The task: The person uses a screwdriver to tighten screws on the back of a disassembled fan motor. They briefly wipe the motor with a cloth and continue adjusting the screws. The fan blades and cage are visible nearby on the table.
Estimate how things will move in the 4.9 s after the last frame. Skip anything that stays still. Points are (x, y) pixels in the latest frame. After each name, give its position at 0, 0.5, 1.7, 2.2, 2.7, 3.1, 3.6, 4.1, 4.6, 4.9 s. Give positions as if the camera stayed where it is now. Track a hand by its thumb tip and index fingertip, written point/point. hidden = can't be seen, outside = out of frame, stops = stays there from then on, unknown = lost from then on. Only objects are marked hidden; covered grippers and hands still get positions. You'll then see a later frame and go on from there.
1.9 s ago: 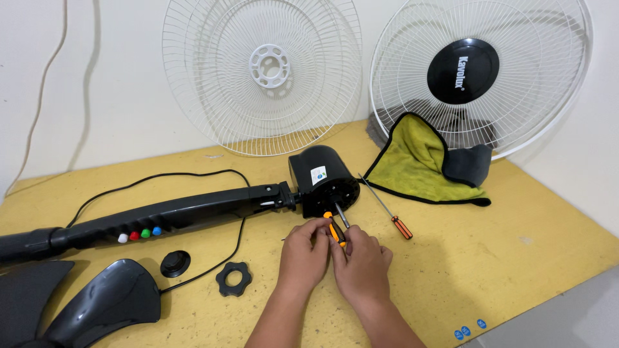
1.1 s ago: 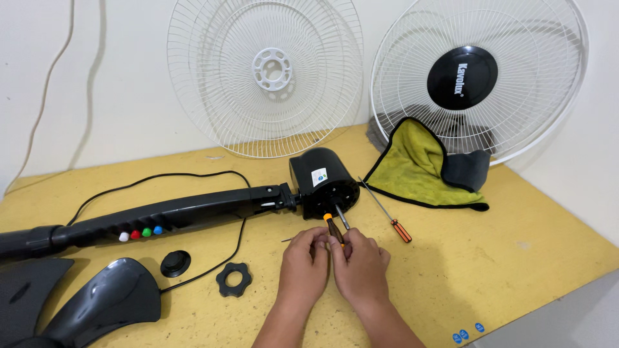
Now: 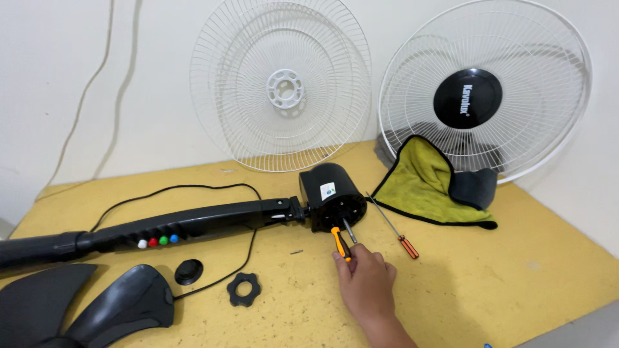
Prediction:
left hand: (331, 286)/(332, 281) (297, 258)/(301, 258) (341, 240)/(342, 250) (342, 241)/(343, 254) (341, 240)/(342, 254) (343, 239)/(343, 255) (342, 239)/(343, 251) (343, 235)/(343, 254) (343, 236)/(341, 253) (344, 240)/(344, 256)

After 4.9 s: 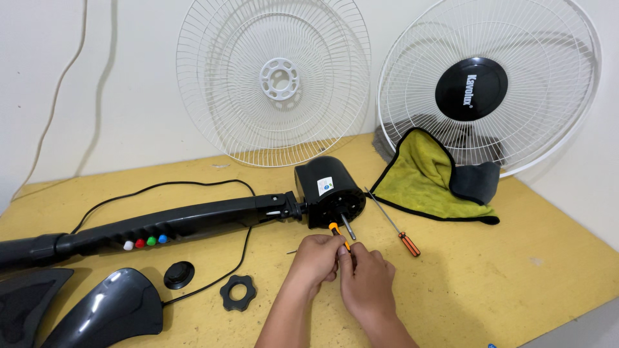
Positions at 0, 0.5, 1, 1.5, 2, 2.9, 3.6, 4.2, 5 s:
left hand: (343, 236)/(344, 253) (342, 234)/(344, 249) (343, 233)/(343, 249) (341, 231)/(341, 249) (341, 228)/(340, 249) (343, 232)/(343, 247) (335, 234)/(339, 233) (334, 233)/(343, 235) (340, 236)/(326, 233)
right hand: (342, 251)/(345, 262) (340, 253)/(346, 260) (340, 254)/(347, 258) (339, 251)/(346, 256) (341, 249)/(348, 255) (342, 252)/(349, 251) (361, 226)/(351, 233) (349, 217)/(346, 240) (343, 223)/(343, 242)

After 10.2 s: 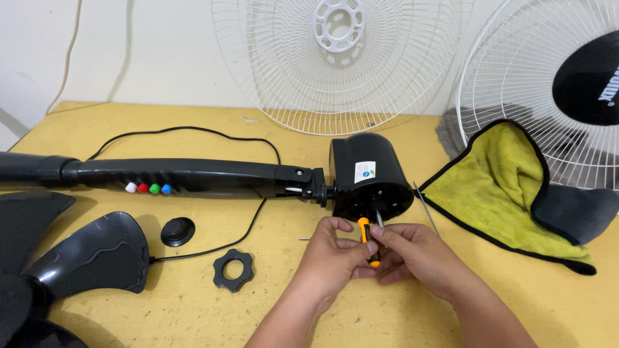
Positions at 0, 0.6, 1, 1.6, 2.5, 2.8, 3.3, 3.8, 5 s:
right hand: (376, 228)/(368, 248) (375, 226)/(370, 250) (373, 227)/(368, 250) (376, 227)/(370, 249) (375, 227)/(368, 247) (376, 227)/(368, 246) (375, 227)/(367, 246) (376, 227)/(369, 248) (378, 217)/(371, 235)

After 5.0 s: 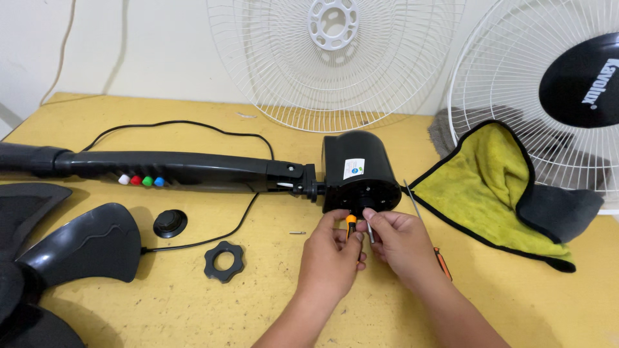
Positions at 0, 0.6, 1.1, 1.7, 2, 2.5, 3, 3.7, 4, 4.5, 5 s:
orange and black screwdriver: (351, 235) (357, 268) (356, 242) (355, 242) (354, 242) (353, 237) (351, 230) (355, 237) stops
left hand: (360, 235)/(351, 216) (367, 271)/(355, 245) (358, 236)/(348, 219) (356, 234)/(350, 219) (356, 235)/(349, 219) (350, 225)/(346, 223) (350, 216)/(345, 218) (356, 230)/(366, 241) (356, 233)/(367, 242) (363, 234)/(366, 239) (362, 236)/(360, 240)

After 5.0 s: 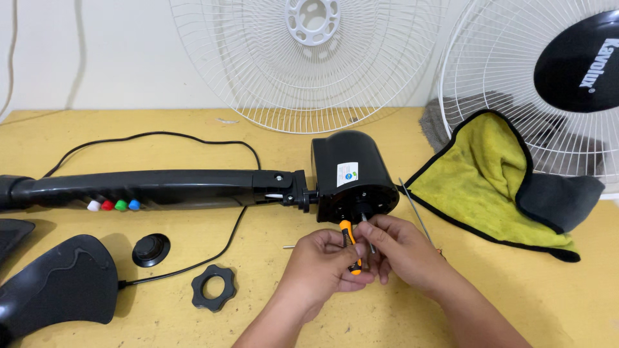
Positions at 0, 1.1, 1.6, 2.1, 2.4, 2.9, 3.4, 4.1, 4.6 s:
left hand: (359, 246)/(357, 249) (350, 241)/(355, 234) (347, 233)/(355, 233) (348, 230)/(355, 234) (340, 233)/(352, 231) (346, 250)/(342, 232) (347, 254)/(344, 236) (327, 232)/(342, 229) (328, 233)/(344, 232)
right hand: (366, 224)/(356, 239) (348, 274)/(366, 278) (347, 260)/(352, 282) (341, 266)/(359, 249) (345, 265)/(357, 268) (347, 269)/(355, 279) (345, 274)/(356, 278) (345, 267)/(356, 274) (351, 260)/(357, 269)

